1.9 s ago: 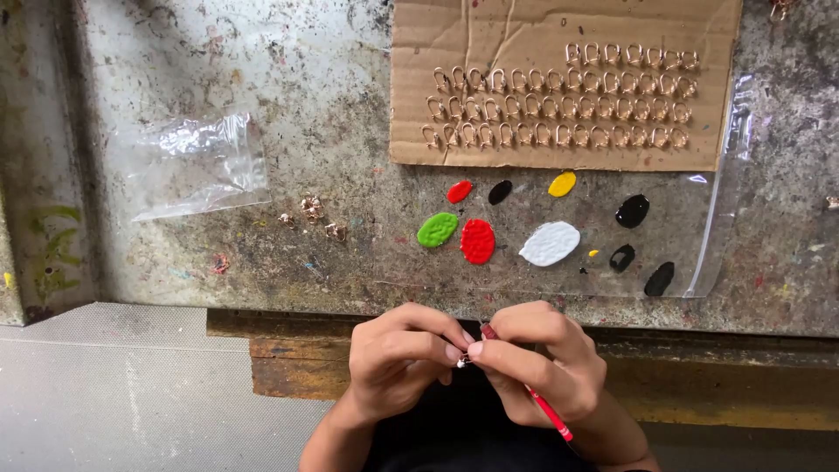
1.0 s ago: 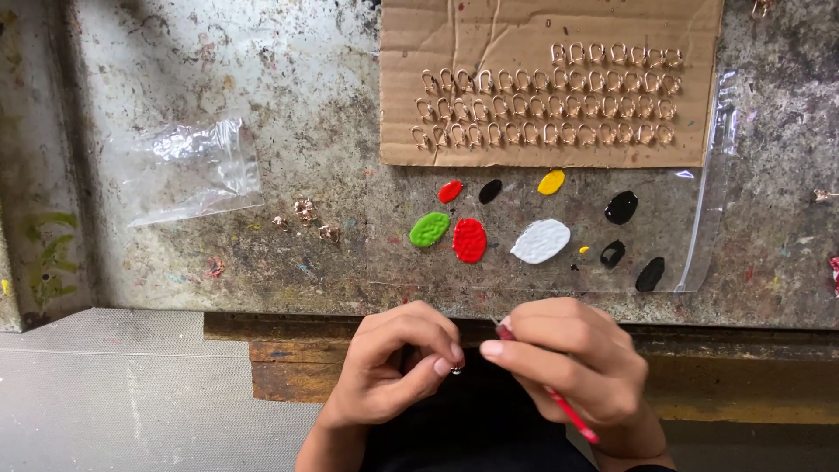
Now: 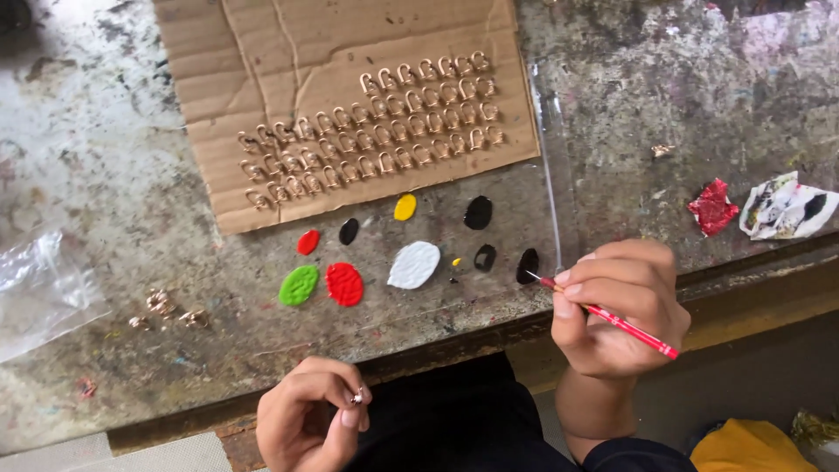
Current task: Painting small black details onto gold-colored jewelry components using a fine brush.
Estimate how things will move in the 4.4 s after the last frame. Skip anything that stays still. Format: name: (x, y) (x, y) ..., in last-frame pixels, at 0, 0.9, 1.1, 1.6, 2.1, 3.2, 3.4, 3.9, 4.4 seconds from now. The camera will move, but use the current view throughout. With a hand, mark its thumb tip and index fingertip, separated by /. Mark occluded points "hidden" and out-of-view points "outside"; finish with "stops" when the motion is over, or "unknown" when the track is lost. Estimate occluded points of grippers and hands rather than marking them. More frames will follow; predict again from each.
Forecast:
red fine-tipped paintbrush: (604, 315) (564, 376) (443, 412) (430, 405) (427, 406) (428, 406) (434, 403) (427, 409) (426, 408)
small gold jewelry component: (358, 396) (366, 390) (354, 391) (344, 394) (344, 397) (345, 398) (347, 405) stops
left hand: (355, 397)/(350, 407) (356, 382)/(355, 396) (343, 385)/(342, 399) (332, 386)/(334, 398) (335, 385)/(332, 398) (336, 385)/(333, 398) (337, 393)/(334, 406) (338, 393)/(336, 397) (342, 394)/(337, 397)
right hand: (567, 289)/(574, 294) (526, 396)/(525, 370) (402, 428)/(401, 422) (384, 402)/(393, 404) (383, 406)/(391, 403) (384, 403)/(392, 401) (391, 410)/(401, 398) (382, 415)/(391, 412) (381, 412)/(389, 410)

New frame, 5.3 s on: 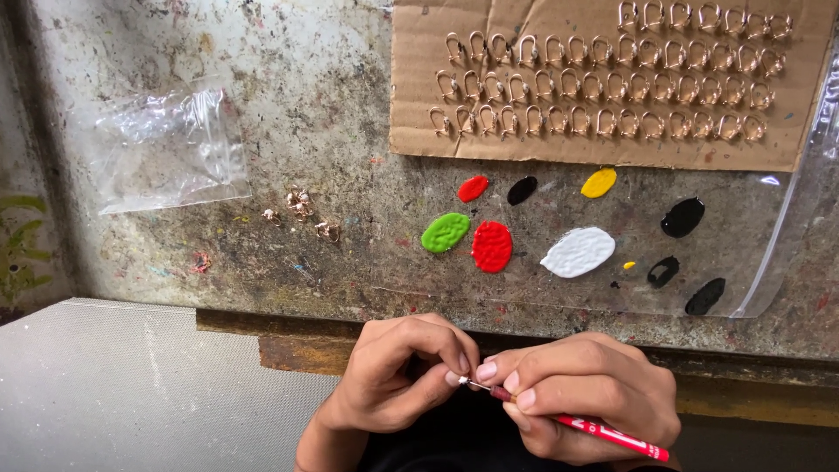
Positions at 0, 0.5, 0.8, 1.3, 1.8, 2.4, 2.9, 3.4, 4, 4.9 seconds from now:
red fine-tipped paintbrush: (569, 420) (569, 420) (570, 420) (570, 420) (570, 418) (571, 419) (582, 433) (544, 418) (534, 429) (595, 435)
small gold jewelry component: (465, 380) (466, 379) (465, 380) (466, 379) (465, 379) (466, 378) (464, 377) (469, 391) (479, 419) (486, 383)
left hand: (463, 368)/(457, 364) (464, 367)/(457, 364) (464, 366)/(457, 365) (464, 366)/(457, 365) (463, 364)/(457, 363) (465, 364)/(458, 364) (457, 367)/(452, 366) (461, 385)/(457, 383) (471, 401)/(464, 389) (480, 370)/(475, 367)
right hand: (510, 401)/(522, 403) (510, 403)/(523, 404) (515, 405)/(524, 404) (513, 406)/(523, 406) (514, 405)/(522, 401) (515, 409)/(521, 402) (525, 419)/(540, 413) (484, 392)/(486, 380) (506, 427)/(487, 403) (542, 431)/(541, 418)

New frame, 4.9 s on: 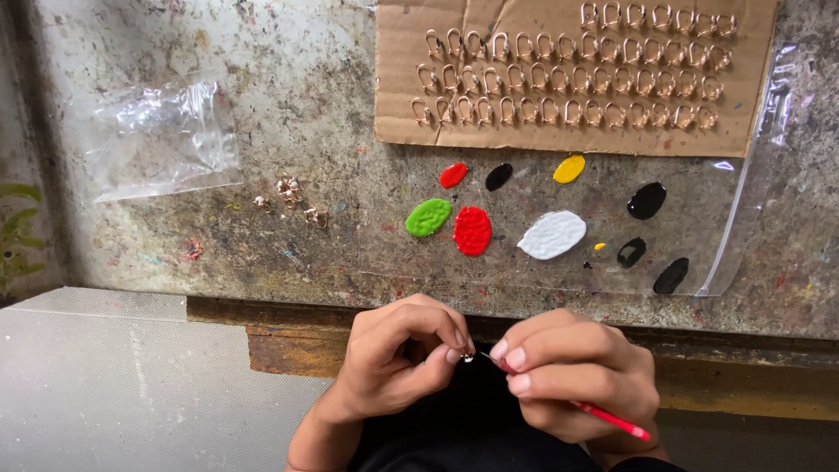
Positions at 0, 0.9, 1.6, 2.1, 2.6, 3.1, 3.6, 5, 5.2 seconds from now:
red fine-tipped paintbrush: (566, 397) (560, 388) (560, 388) (557, 386) (555, 387) (555, 386) (553, 387) (729, 385) (801, 341)
right hand: (518, 396)/(517, 384) (502, 368)/(513, 371) (505, 373)/(513, 369) (500, 368)/(510, 365) (497, 365)/(509, 367) (499, 364)/(511, 364) (497, 363)/(511, 367) (673, 344)/(710, 350) (761, 285)/(780, 308)

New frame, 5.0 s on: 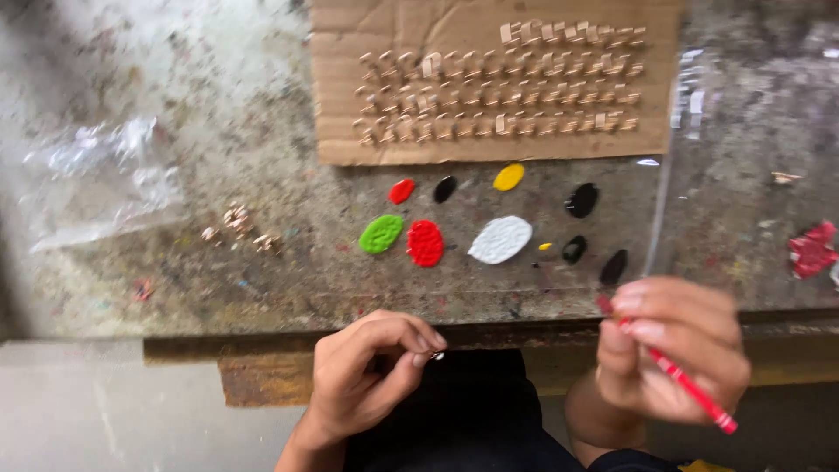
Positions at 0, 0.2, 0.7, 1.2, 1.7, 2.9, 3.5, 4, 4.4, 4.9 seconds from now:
red fine-tipped paintbrush: (663, 363) (720, 315) (703, 321) (693, 320) (529, 382) (513, 374) (516, 372) (517, 373) (520, 374) (532, 372)
small gold jewelry component: (437, 355) (432, 358) (433, 355) (437, 350) (439, 333) (441, 334) (441, 337) stops
left hand: (423, 349)/(419, 350) (423, 353)/(416, 357) (428, 350)/(419, 356) (432, 342)/(420, 347) (430, 335)/(421, 333) (427, 334)/(421, 328) (421, 332)/(419, 330) (421, 335)/(417, 329) (420, 334)/(418, 328) (419, 337)/(422, 333)
right hand: (613, 332)/(646, 333) (682, 269)/(700, 287) (662, 282)/(666, 294) (653, 284)/(655, 294) (474, 357)/(483, 364) (465, 346)/(474, 351) (465, 349)/(477, 352) (465, 347)/(477, 352) (466, 349)/(481, 355) (482, 349)/(496, 349)

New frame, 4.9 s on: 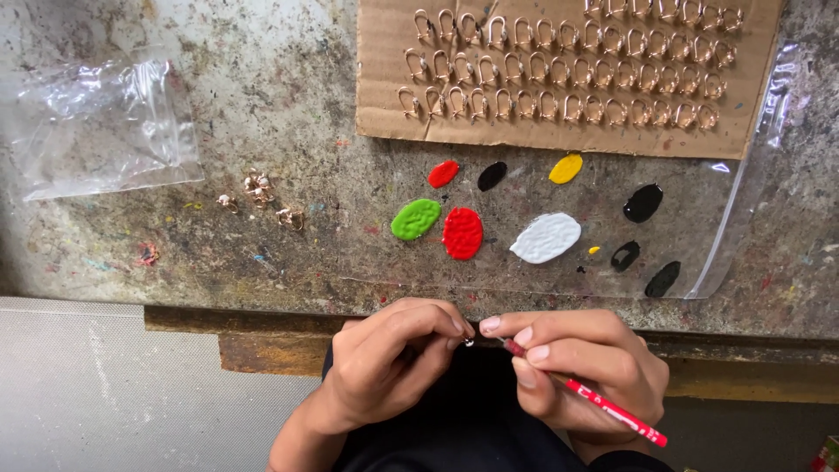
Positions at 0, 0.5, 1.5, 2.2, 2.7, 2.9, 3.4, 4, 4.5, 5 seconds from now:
red fine-tipped paintbrush: (579, 389) (591, 414) (652, 421) (663, 421) (651, 413) (648, 411) (648, 411) (651, 406) (661, 419) (737, 377)
small gold jewelry component: (468, 341) (471, 355) hidden (574, 3) (567, 3) (568, 4) outside stops
small gold jewelry component: (286, 215) (286, 215) (286, 215) (286, 215) (286, 215) (286, 215) (286, 215) hidden hidden (416, 371)
left hand: (451, 334)/(454, 331) (457, 345)/(459, 348) (517, 268)/(536, 263) outside outside outside outside (284, 248)/(266, 240) (373, 395)/(406, 383) (424, 371)/(417, 389)
right hand: (524, 358)/(538, 358) (541, 377)/(561, 383) (613, 385)/(626, 387) (618, 383)/(632, 385) (609, 380)/(625, 380) (605, 378)/(621, 378) (611, 378)/(624, 375) (610, 368)/(639, 371) (634, 387)/(636, 383) (711, 337)/(733, 361)

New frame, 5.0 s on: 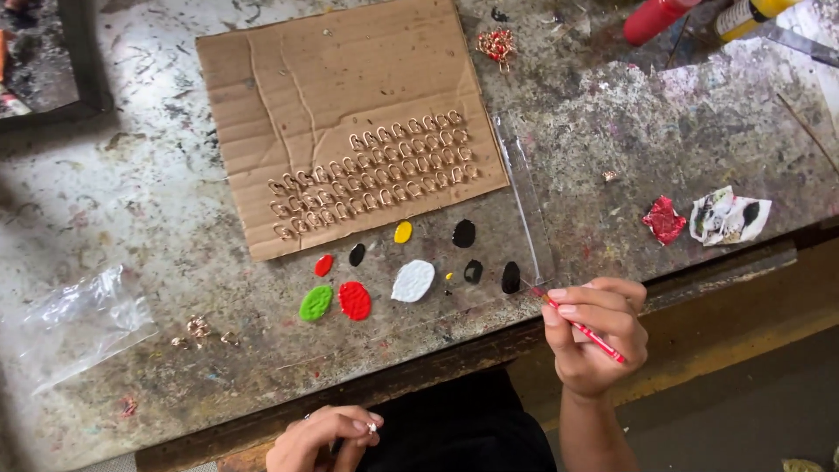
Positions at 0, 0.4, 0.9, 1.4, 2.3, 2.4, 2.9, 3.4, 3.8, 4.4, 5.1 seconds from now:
red fine-tipped paintbrush: (577, 325) (572, 321) (568, 320) (493, 396) (431, 396) stops
small gold jewelry component: (372, 427) (374, 420) (370, 417) (367, 408) (362, 392) stops
left hand: (371, 421)/(364, 437) (379, 424)/(371, 428) (372, 416)/(363, 419) (363, 400)/(357, 410) (354, 390)/(355, 393) stops
right hand: (550, 304)/(569, 315) (547, 299)/(565, 312) (543, 300)/(564, 312) (459, 396)/(463, 393) (394, 394)/(402, 395) stops

